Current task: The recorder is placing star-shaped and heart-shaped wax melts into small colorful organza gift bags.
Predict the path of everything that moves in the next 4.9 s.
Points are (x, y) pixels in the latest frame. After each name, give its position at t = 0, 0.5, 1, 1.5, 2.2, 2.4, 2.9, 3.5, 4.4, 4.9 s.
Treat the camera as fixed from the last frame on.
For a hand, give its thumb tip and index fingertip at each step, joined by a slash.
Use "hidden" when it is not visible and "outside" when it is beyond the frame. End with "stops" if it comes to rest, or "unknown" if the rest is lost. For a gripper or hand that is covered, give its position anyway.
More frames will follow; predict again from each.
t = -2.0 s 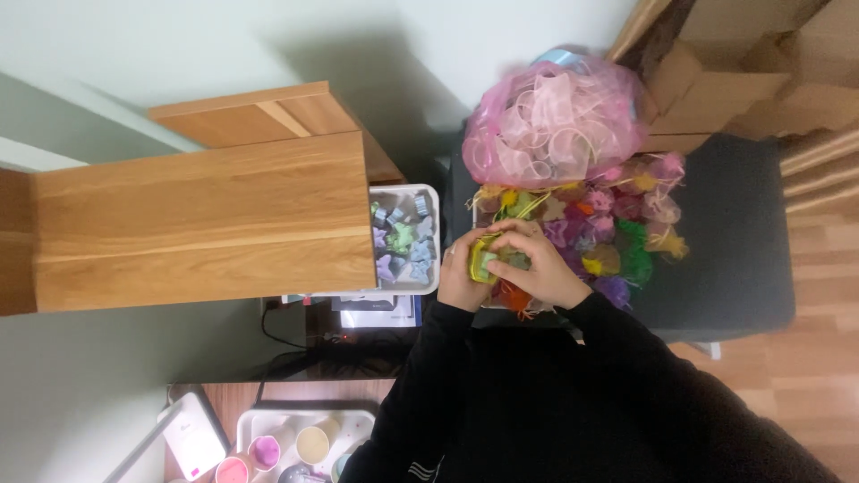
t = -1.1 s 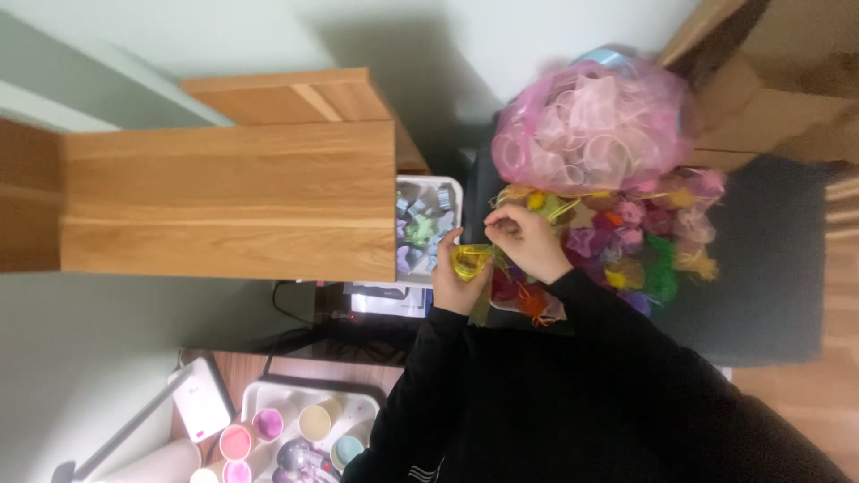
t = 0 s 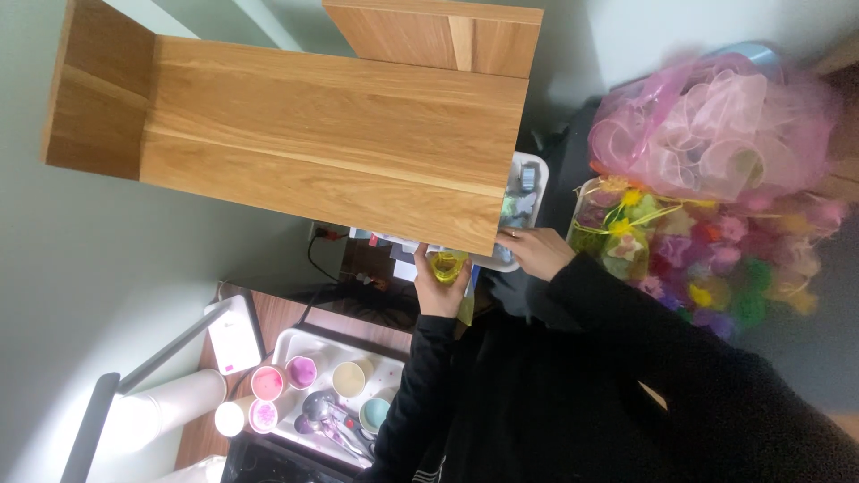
yellow organza bag: (447, 267) (444, 266) (444, 267) (472, 261) (636, 241) (659, 246) (650, 245) (648, 244) (639, 252) (643, 251)
light blue wax melt: hidden hidden hidden (528, 236) (694, 240) (712, 245) (694, 240) (663, 243) hidden hidden
left hand: (468, 262)/(427, 237) (464, 263)/(424, 237) (464, 264)/(425, 239) (493, 258)/(455, 231) (657, 257)/(639, 197) (679, 259)/(679, 201) (659, 264)/(663, 207) (665, 266)/(657, 199) (645, 228)/(648, 208) (639, 226)/(639, 206)
right hand: (516, 252)/(491, 232) (512, 248)/(488, 233) (505, 248)/(488, 240) (533, 250)/(529, 223) (705, 257)/(718, 222) (723, 259)/(740, 226) (708, 251)/(719, 220) (690, 250)/(693, 239) (665, 257)/(665, 239) (677, 257)/(678, 247)

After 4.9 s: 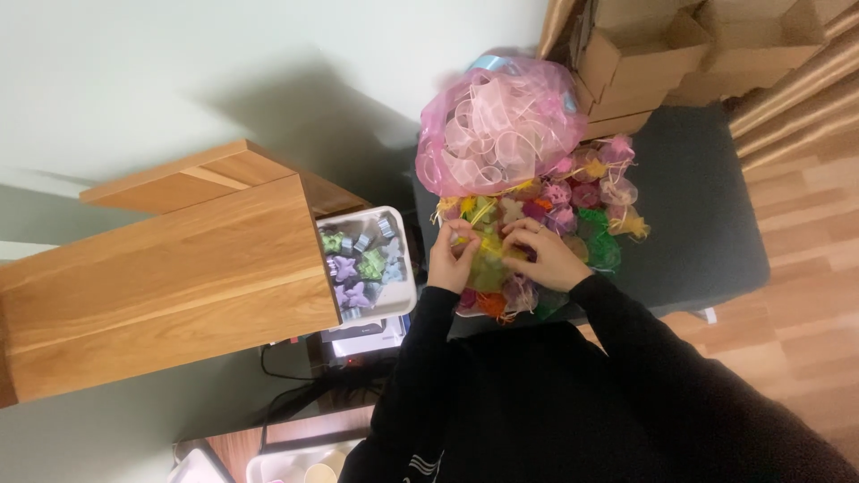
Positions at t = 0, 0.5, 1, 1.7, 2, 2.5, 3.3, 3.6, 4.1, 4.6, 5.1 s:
yellow organza bag: (489, 262) (483, 255) (492, 247) (504, 248) stops
pale green wax melt: hidden hidden (475, 250) (500, 255) stops
light blue wax melt: hidden (491, 261) (503, 249) (527, 247) stops
olive green organza bag: hidden hidden hidden hidden hidden hidden hidden hidden (450, 167) (450, 167) (474, 127)
left hand: (477, 242)/(468, 226) (460, 236)/(452, 226) (441, 227)/(418, 208) (450, 219)/(439, 208) (454, 199)/(447, 188) (437, 174)/(421, 151) (424, 173)/(412, 137) stops
right hand: (507, 261)/(506, 251) (515, 255)/(513, 249) (547, 241)/(540, 223) (576, 223)/(576, 212) (545, 204)/(546, 190) (450, 169)/(436, 163) (470, 139)/(454, 120) (452, 184)/(449, 167) (453, 168)/(441, 140) (461, 172)/(456, 146) (473, 142)/(462, 122)

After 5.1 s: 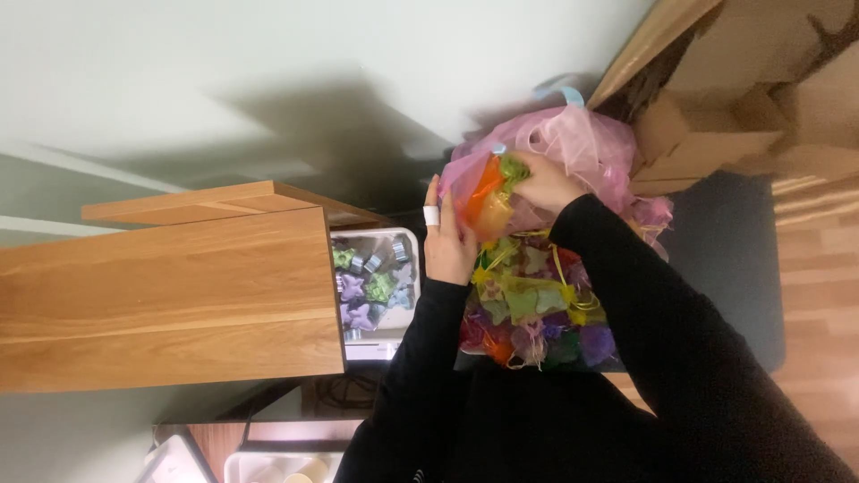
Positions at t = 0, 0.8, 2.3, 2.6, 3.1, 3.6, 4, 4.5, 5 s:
bunch of orange organza bags: (489, 199) (529, 203) (505, 206) stops
olive green organza bag: (511, 172) (552, 194) (529, 302) (502, 314) (477, 335) (441, 352) (392, 362) (388, 387) (340, 373)
left hand: (459, 225)/(449, 187) (475, 227)/(449, 189) (497, 305)/(501, 298) (477, 330)/(468, 334) (477, 361)/(474, 359) (435, 361)/(423, 373) (389, 381)/(371, 389) (412, 414)/(369, 357) (364, 369)/(328, 356)
right hand: (508, 187)/(500, 163) (559, 210)/(550, 178) (541, 324)/(532, 314) (521, 335)/(538, 297) (485, 350)/(485, 347) (449, 373)/(449, 373) (407, 367)/(411, 357) (395, 401)/(382, 372) (360, 338)/(356, 327)

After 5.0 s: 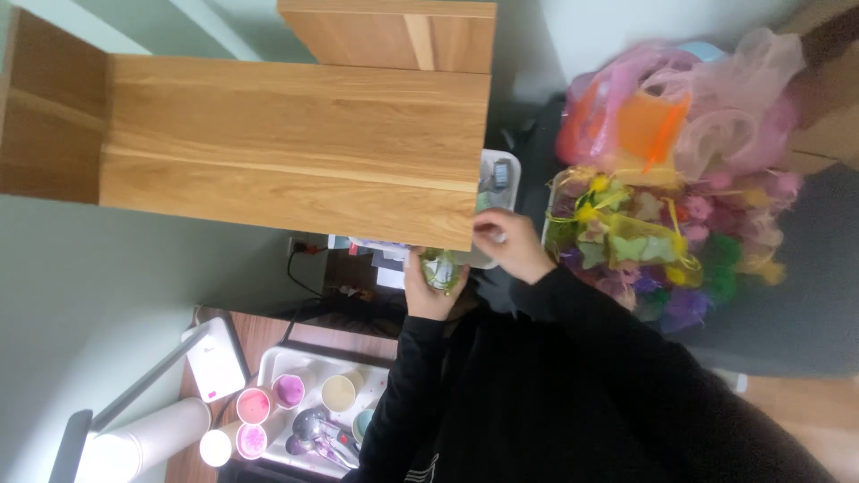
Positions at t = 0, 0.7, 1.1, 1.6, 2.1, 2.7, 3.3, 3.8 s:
olive green organza bag: (440, 270) (394, 275) (452, 263) (529, 256) (537, 254) (548, 264) (525, 253) (482, 248)
mint green wax melt: hidden hidden (487, 226) (543, 258) hidden hidden (515, 273) (479, 268)
left hand: (469, 268)/(435, 248) (420, 271)/(381, 257) (473, 262)/(438, 234) (548, 269)/(530, 234) (551, 261)/(537, 234) (565, 280)/(552, 226) (519, 259)/(517, 238) (467, 242)/(467, 233)
right hand: (472, 235)/(470, 225) (407, 233)/(406, 218) (488, 244)/(491, 217) (548, 272)/(558, 255) (543, 274)/(539, 255) (579, 249)/(578, 245) (563, 220)/(554, 222) (504, 209)/(501, 179)

